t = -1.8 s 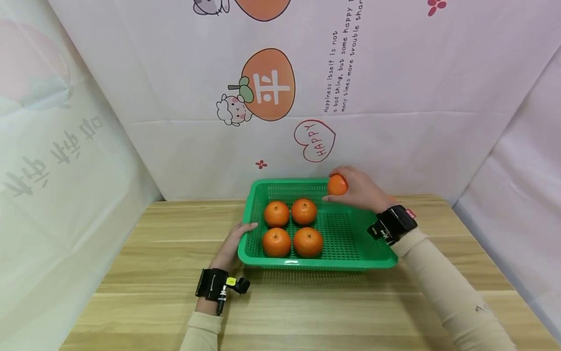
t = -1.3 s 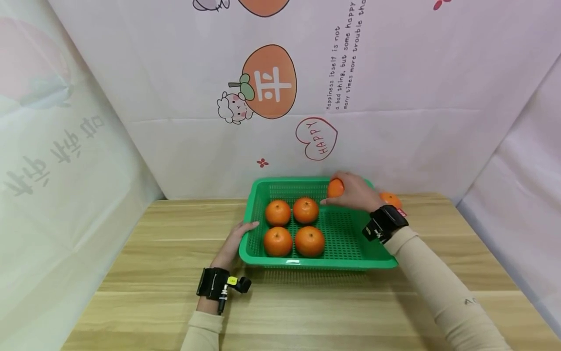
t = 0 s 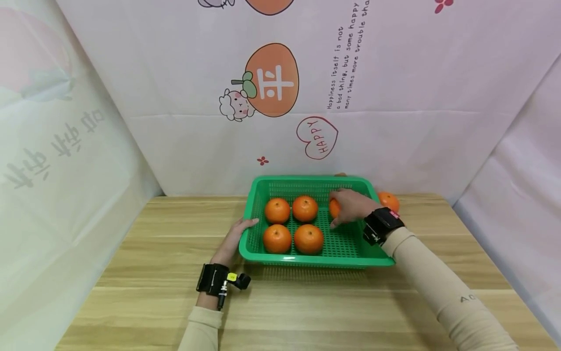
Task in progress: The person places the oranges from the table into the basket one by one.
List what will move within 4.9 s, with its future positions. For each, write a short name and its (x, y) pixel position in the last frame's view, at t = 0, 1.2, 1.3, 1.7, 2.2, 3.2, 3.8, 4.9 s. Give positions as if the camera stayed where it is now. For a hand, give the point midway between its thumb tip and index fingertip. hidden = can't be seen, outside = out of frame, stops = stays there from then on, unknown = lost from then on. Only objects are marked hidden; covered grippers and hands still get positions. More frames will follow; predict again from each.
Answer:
right hand: (334, 213) (337, 215) (337, 215) (336, 214) (332, 210) (338, 198) (361, 184) (398, 196)

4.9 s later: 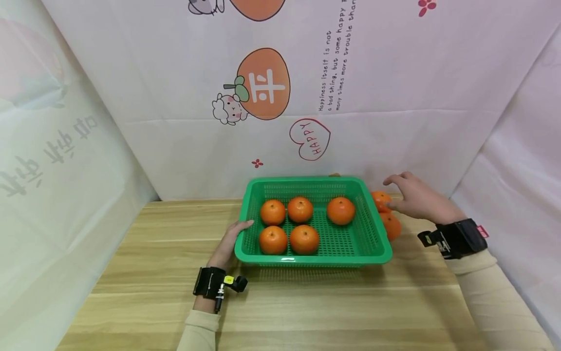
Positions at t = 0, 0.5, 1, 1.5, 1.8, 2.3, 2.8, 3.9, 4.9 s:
right hand: (390, 195) (389, 213) (384, 219) (383, 222) (385, 223) (375, 233) (371, 229) (377, 234) (384, 233)

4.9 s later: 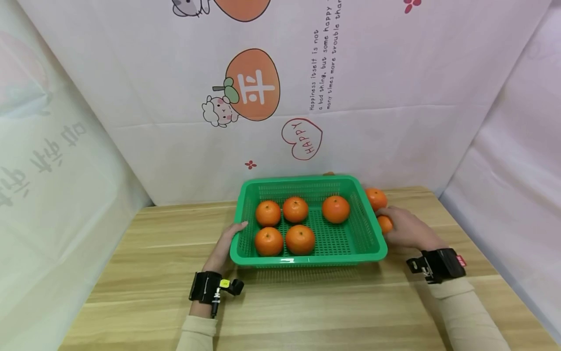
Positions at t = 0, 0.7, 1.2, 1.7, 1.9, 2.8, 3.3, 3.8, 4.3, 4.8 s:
orange: (385, 224) (387, 211) (387, 204) (376, 202) (371, 202) (350, 204) (343, 206) (335, 211) (338, 222) (336, 229)
right hand: (379, 230) (380, 217) (381, 209) (372, 207) (366, 207) (345, 210) (338, 211) (332, 218) (336, 229) (335, 235)

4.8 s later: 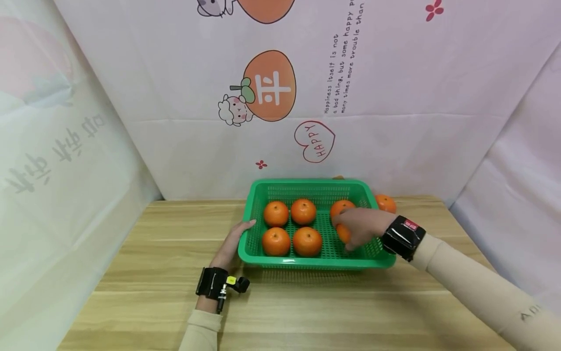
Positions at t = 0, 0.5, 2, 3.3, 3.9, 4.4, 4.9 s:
orange: (345, 233) (337, 239) (349, 246) (353, 248) stops
right hand: (344, 239) (336, 248) (344, 252) (343, 219) (361, 199) (371, 190) (384, 191)

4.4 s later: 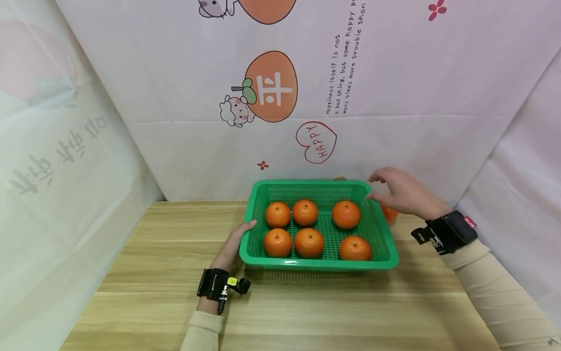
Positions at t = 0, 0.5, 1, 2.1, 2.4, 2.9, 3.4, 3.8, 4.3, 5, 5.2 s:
orange: (388, 212) (388, 212) (388, 212) (381, 203) (381, 203) (380, 202) (381, 203) (381, 204) (382, 204) (385, 195) (388, 191)
right hand: (374, 191) (387, 192) (386, 198) (377, 205) (376, 204) (376, 203) (377, 204) (377, 204) (378, 206) (383, 197) (385, 193)

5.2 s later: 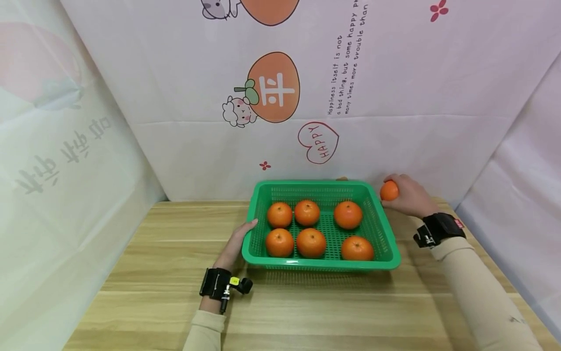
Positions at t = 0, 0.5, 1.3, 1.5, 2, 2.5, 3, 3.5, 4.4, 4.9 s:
orange: (390, 191) (391, 182) (359, 189) (353, 193) (336, 204) (328, 217) (325, 224) (324, 227) stops
right hand: (387, 194) (387, 185) (354, 192) (347, 195) (331, 209) (325, 224) (324, 230) (324, 230) (327, 238) (328, 236)

